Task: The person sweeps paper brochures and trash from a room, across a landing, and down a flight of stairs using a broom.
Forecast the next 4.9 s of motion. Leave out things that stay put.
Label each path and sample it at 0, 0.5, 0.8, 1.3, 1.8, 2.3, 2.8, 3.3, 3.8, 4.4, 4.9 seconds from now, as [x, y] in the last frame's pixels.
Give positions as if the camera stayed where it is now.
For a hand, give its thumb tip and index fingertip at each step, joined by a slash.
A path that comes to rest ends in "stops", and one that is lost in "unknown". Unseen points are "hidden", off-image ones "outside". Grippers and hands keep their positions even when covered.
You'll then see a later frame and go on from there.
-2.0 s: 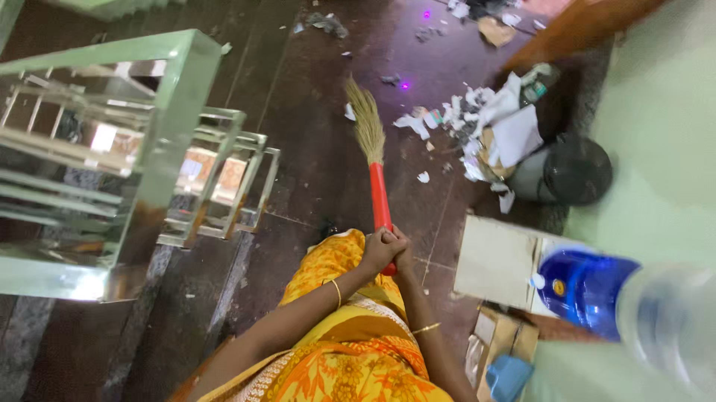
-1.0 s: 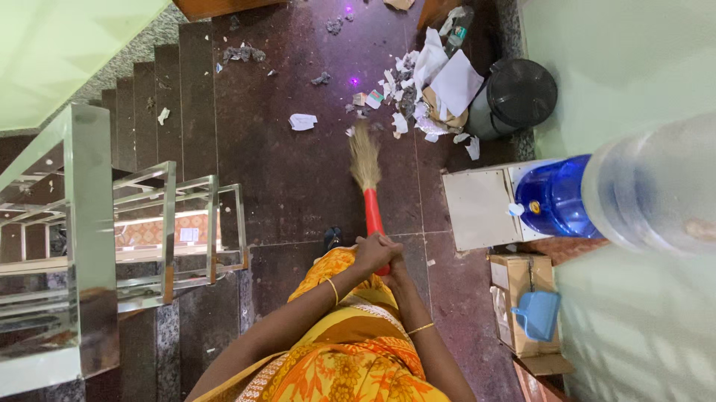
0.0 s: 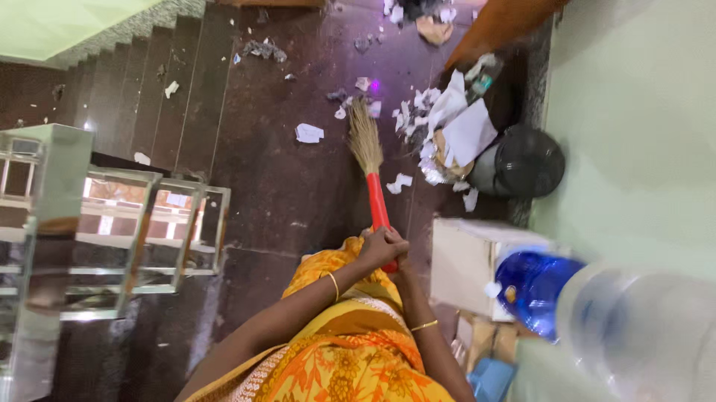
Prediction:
grass broom with red handle: [373, 179] [404, 181] [411, 150] [416, 131] [414, 67] [410, 73] [448, 67] [408, 66] [383, 146] [398, 130] [390, 192]
small white and teal packet: [375, 109] [394, 95] [382, 71] [327, 70] stops
left hand: [406, 246]/[390, 238] [430, 222]/[415, 224] [452, 211]/[435, 206] [442, 165]/[436, 172] [446, 121]/[440, 123] [449, 107]/[442, 111] [474, 98]/[471, 103] [467, 91]/[460, 94] [463, 114]/[447, 128] [459, 119]/[448, 122] [444, 136]/[433, 148]
right hand: [387, 233]/[378, 228] [413, 216]/[408, 217] [431, 206]/[425, 199] [426, 157]/[418, 157] [428, 125]/[416, 124] [431, 104]/[422, 104] [455, 101]/[451, 103] [443, 110]/[439, 109] [445, 138]/[437, 145] [445, 137]/[442, 142] [440, 156]/[436, 162]

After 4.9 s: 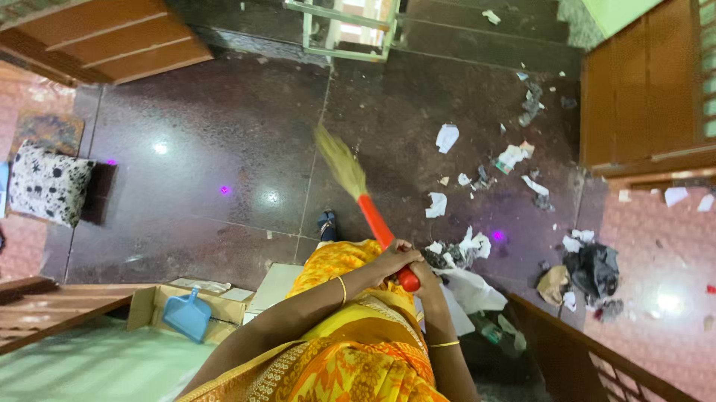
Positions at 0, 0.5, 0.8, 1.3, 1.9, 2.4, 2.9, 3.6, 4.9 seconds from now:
grass broom with red handle: [365, 200] [367, 181] [329, 156] [298, 155] [280, 142] [321, 144] [324, 162] [300, 182] [265, 162]
left hand: [419, 254]/[409, 248] [397, 229]/[399, 227] [377, 204]/[374, 199] [344, 193]/[346, 200] [330, 181]/[326, 183] [345, 191]/[349, 193] [379, 209]/[371, 206] [349, 196]/[351, 199] [307, 177]/[308, 180]
right hand: [400, 254]/[394, 250] [382, 224]/[379, 222] [366, 203]/[362, 204] [316, 214]/[320, 202] [325, 184]/[321, 186] [336, 189]/[335, 187] [367, 204]/[361, 205] [333, 196]/[325, 195] [296, 184]/[292, 184]

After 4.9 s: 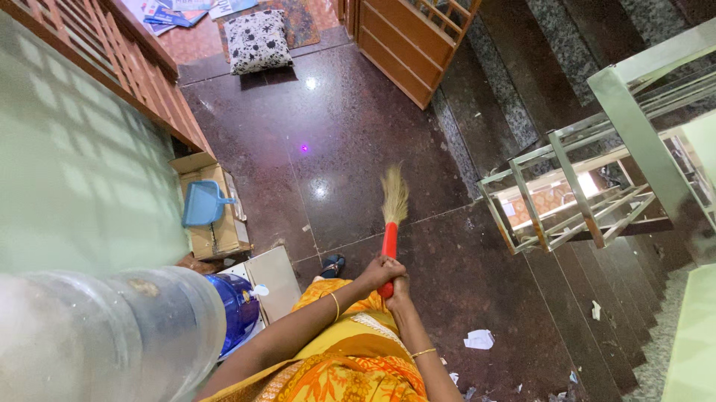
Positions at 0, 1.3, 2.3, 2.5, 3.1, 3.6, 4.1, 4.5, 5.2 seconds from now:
grass broom with red handle: [392, 226] [403, 187] [419, 200] [427, 225] [420, 236] [448, 335] [417, 340] [442, 363] [418, 343]
white paper scrap: [479, 339] [479, 339] [479, 339] [479, 339] [479, 339] [479, 339] [479, 339] [545, 394] [509, 395]
torn white paper scrap: [416, 365] [416, 365] [416, 365] [416, 365] [416, 365] [416, 365] [416, 365] [416, 365] [474, 363]
left hand: [403, 270]/[398, 268] [413, 237]/[405, 233] [407, 246]/[401, 241] [410, 260]/[407, 259] [402, 295]/[394, 286] [404, 366]/[400, 363] [383, 392]/[376, 378] [366, 360]/[372, 352] [361, 337]/[366, 325]
right hand: [388, 260]/[385, 255] [403, 226]/[399, 222] [404, 233]/[400, 229] [408, 247]/[405, 243] [396, 281]/[391, 274] [406, 346]/[406, 342] [388, 372]/[391, 361] [378, 342]/[384, 338] [368, 330]/[372, 321]

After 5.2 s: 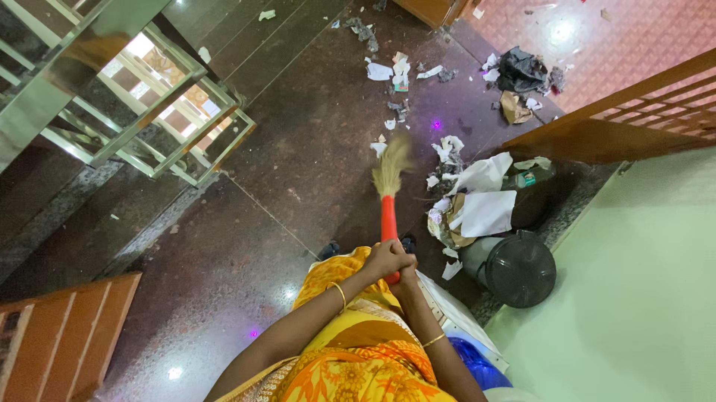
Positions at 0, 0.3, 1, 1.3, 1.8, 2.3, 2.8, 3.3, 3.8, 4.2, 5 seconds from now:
grass broom with red handle: [388, 201] [419, 177] [456, 149] [474, 153] [464, 97] [485, 103] [523, 51] [499, 54] [536, 41] [502, 15] outside
long white paper strip: [449, 150] [449, 150] [449, 150] [448, 145] [446, 136] [441, 110] [420, 131] stops
left hand: [411, 260]/[399, 256] [434, 254]/[421, 244] [481, 220]/[463, 212] [481, 214]/[469, 208] [486, 163]/[471, 158] [500, 144]/[489, 151] [538, 113]/[524, 114] [537, 97]/[520, 102] [555, 90]/[547, 95] [552, 50]/[537, 62] [549, 11]/[527, 27]
right hand: [401, 248]/[391, 247] [415, 238]/[409, 236] [462, 208]/[451, 207] [464, 198]/[459, 193] [470, 149]/[461, 144] [482, 128]/[476, 127] [518, 104]/[513, 104] [517, 95]/[509, 92] [532, 86]/[524, 85] [526, 60]/[515, 62] [522, 21]/[515, 25]

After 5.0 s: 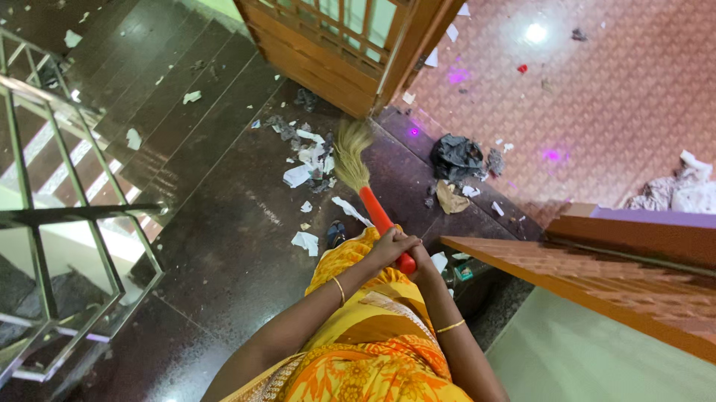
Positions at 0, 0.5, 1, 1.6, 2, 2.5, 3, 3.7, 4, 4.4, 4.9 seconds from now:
grass broom with red handle: [366, 192] [476, 214] [461, 238] [519, 235] [492, 190] [537, 193] [540, 156] [544, 151] [603, 104] [587, 122] [635, 72]
crumpled black plastic bag: [456, 156] [456, 156] [497, 169] [433, 90] stops
crumpled brown paper: [451, 198] [451, 198] [455, 200] [386, 151] stops
gray dust clump: [494, 162] [494, 162] [494, 162] [494, 162] [546, 142] [553, 132] [543, 76] [465, 81] stops
left hand: [418, 240]/[404, 239] [473, 280]/[466, 275] [496, 297]/[479, 302] [503, 280]/[495, 274] [510, 253]/[495, 251] [525, 245]/[517, 247] [557, 230]/[546, 232] [573, 208]/[562, 215] [620, 177]/[604, 180] [611, 156]/[597, 167] [698, 137]/[679, 141]
right hand: [397, 236]/[390, 239] [456, 262]/[452, 257] [467, 277]/[457, 273] [488, 260]/[486, 256] [483, 242]/[476, 238] [503, 231]/[503, 227] [530, 219]/[522, 216] [536, 202]/[531, 200] [587, 168]/[580, 163] [582, 160]/[572, 159] [645, 142]/[633, 143]

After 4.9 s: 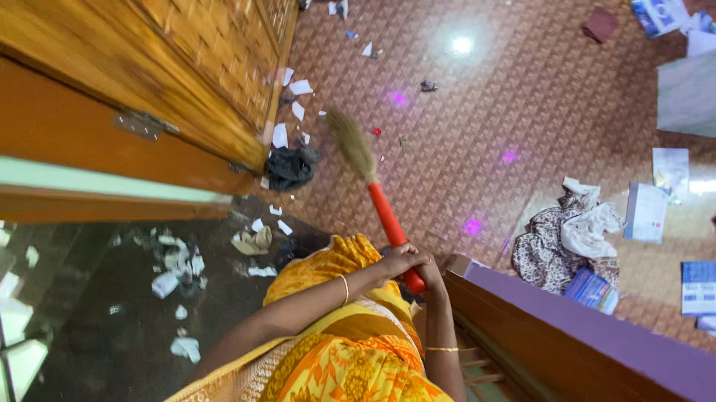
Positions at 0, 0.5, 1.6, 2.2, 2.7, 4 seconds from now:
grass broom with red handle: [375, 188] [403, 195] [420, 102] [424, 112] [386, 99] [347, 127]
crumpled black plastic bag: [290, 168] [290, 168] [290, 168] [290, 168] [290, 168] [298, 148]
left hand: [429, 257]/[421, 257] [450, 229]/[448, 242] [500, 96]/[503, 108] [477, 96]/[479, 100] [438, 108]/[441, 113] [371, 75]/[382, 75]
right hand: [406, 253]/[399, 252] [428, 236]/[421, 236] [479, 116]/[476, 126] [457, 118]/[449, 124] [438, 137]/[428, 129] [374, 95]/[371, 104]

